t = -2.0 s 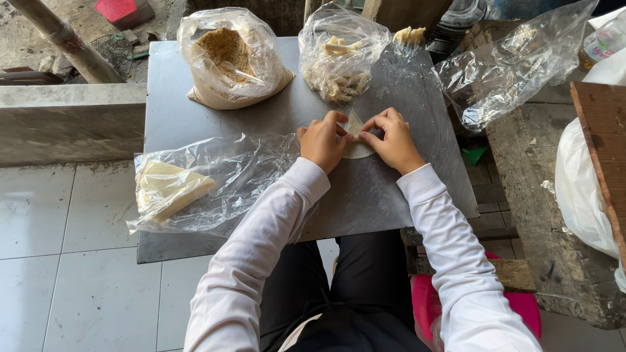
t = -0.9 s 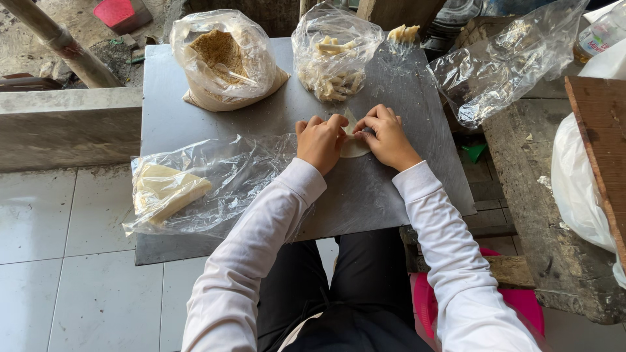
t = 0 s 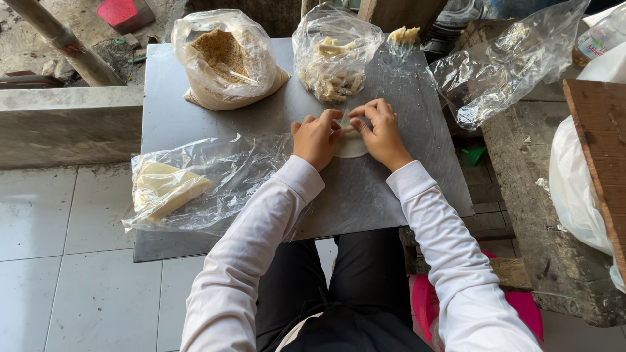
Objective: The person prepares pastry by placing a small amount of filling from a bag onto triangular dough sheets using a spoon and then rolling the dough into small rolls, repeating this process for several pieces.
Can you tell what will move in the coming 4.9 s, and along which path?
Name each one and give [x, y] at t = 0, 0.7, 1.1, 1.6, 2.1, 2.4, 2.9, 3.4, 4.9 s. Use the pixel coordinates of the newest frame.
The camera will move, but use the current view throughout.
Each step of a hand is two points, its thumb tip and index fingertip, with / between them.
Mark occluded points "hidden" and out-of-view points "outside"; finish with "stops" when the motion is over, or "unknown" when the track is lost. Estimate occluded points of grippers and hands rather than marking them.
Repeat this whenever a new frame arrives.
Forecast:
clear plastic spoon: [233, 73] [233, 73] [233, 73] [219, 48] [220, 55] [236, 54] [241, 54] [292, 51] [370, 108]
left hand: [341, 131]/[340, 116] [340, 135]/[327, 115] [340, 153]/[328, 137] [342, 144]/[340, 135] [343, 142]/[339, 132] [343, 147]/[338, 136] [340, 149]/[336, 144] [335, 154]/[329, 132] [325, 140]/[334, 125]
right hand: [350, 122]/[353, 115] [354, 92]/[362, 85] [260, 76]/[267, 54] [225, 47]/[221, 41] [218, 52]/[219, 47] [237, 40]/[240, 40] [268, 34]/[262, 44] [332, 36]/[325, 44] [409, 105]/[400, 105]

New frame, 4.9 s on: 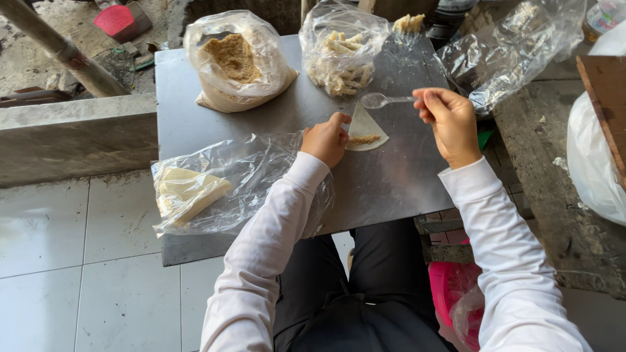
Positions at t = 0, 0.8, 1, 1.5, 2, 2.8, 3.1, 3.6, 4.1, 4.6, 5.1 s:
clear plastic spoon: [386, 100] [243, 67] stops
left hand: [341, 135]/[348, 120] [354, 141]/[350, 127] [355, 137]/[351, 124] [359, 140]/[357, 121] [360, 140]/[360, 121] [363, 145]/[365, 123] [363, 143]/[368, 129] [365, 145]/[366, 126] [361, 136]/[351, 117] [363, 137]/[358, 122] [362, 127]/[351, 108]
right hand: [426, 93]/[416, 94] [275, 39]/[271, 43] [384, 65]/[365, 72] [386, 141]/[390, 134] [382, 136]/[380, 130] [373, 141]/[370, 134] [372, 142]/[368, 134] [371, 140]/[371, 136] [369, 136]/[373, 126] [370, 133]/[374, 127] [368, 128]/[372, 121]

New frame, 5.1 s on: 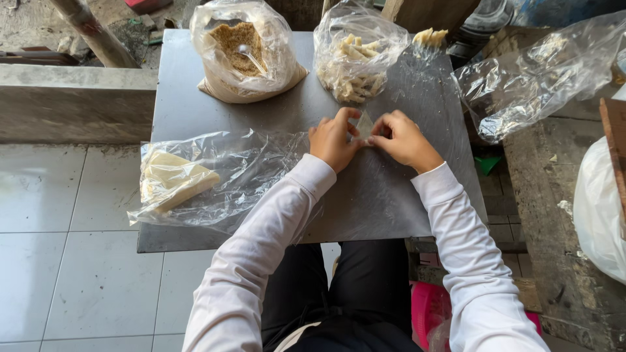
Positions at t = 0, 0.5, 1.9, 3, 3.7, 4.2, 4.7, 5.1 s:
triangular dough sheet: [363, 135] [366, 130] [364, 120] [361, 103] [359, 102] [355, 65] hidden hidden
left hand: [364, 139]/[356, 118] [360, 133]/[358, 122] [359, 120]/[359, 109] [355, 103]/[354, 91] [358, 103]/[354, 89] [347, 72]/[342, 55] [385, 85]/[362, 49] [323, 216]/[306, 192]
right hand: [371, 140]/[376, 134] [372, 136]/[376, 131] [370, 124]/[375, 117] [366, 112]/[366, 102] [368, 105]/[366, 96] [388, 89]/[407, 61] [391, 91]/[404, 68] [386, 96]/[395, 80]

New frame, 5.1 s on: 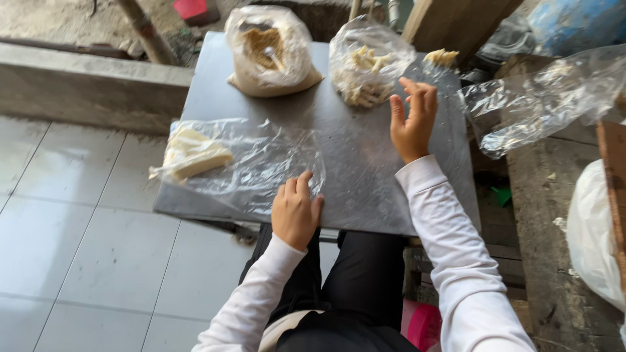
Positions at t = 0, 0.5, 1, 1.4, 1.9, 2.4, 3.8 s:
long clear plastic bag of dough sheets: [243, 166] [242, 159] [248, 160] [264, 155] [261, 156] [262, 155] [307, 185]
thick stack of triangular dough sheets: [194, 154] [194, 154] [194, 154] [194, 154] [194, 154] [194, 154] [245, 167]
thin stack of triangular dough sheets: hidden hidden hidden hidden hidden [213, 136] [350, 187]
left hand: [321, 197]/[308, 171] [284, 202]/[282, 184] [293, 233]/[282, 212] [182, 210]/[154, 200] [176, 202]/[151, 194] [179, 199]/[150, 190] [288, 173]/[267, 144]
right hand: [392, 94]/[401, 80] [310, 193]/[295, 187] [241, 153]/[229, 145] [234, 144]/[223, 140] [224, 154]/[220, 143] [214, 143]/[216, 134] [382, 186]/[375, 179]

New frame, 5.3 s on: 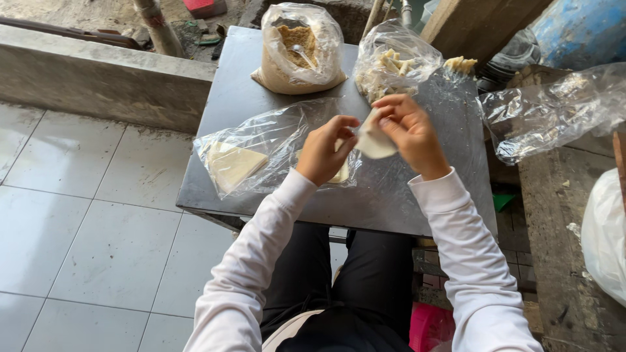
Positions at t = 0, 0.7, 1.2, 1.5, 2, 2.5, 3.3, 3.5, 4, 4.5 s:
triangular dough sheet: [375, 137] [391, 150] [408, 127] [396, 140] [394, 146] [391, 148] stops
left hand: [358, 141]/[356, 121] [391, 143]/[392, 127] [407, 119]/[414, 100] [394, 134]/[399, 113] [390, 136]/[399, 115] [394, 136]/[395, 117] [391, 137]/[391, 122] stops
right hand: [382, 120]/[377, 107] [405, 120]/[409, 117] [430, 107]/[421, 104] [408, 121]/[409, 117] [404, 123]/[412, 115] [414, 115]/[416, 111] [459, 59]/[453, 53] [450, 57]/[449, 55] [468, 72]/[457, 65] [421, 124]/[402, 117]

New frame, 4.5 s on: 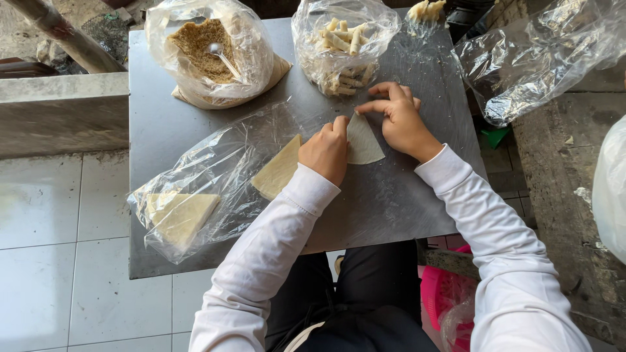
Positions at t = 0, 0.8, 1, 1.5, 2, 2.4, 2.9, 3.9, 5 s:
clear plastic spoon: [224, 59] [224, 59] [224, 59] [224, 59] [224, 59] [212, 57] [214, 54] [219, 47] [377, 149]
left hand: [346, 142]/[345, 123] [345, 144]/[345, 125] [344, 145]/[344, 127] [348, 150]/[336, 137] [346, 156]/[346, 149] [362, 150]/[356, 131] [364, 153]/[355, 138] [338, 147]/[338, 142] [325, 150]/[333, 132]
right hand: [384, 115]/[359, 112] [374, 124]/[356, 114] [373, 121]/[361, 106] [345, 82]/[340, 64] [213, 75]/[195, 47] [224, 51]/[212, 45] [210, 33]/[203, 28] [227, 48]/[229, 31] [397, 155]/[396, 141]

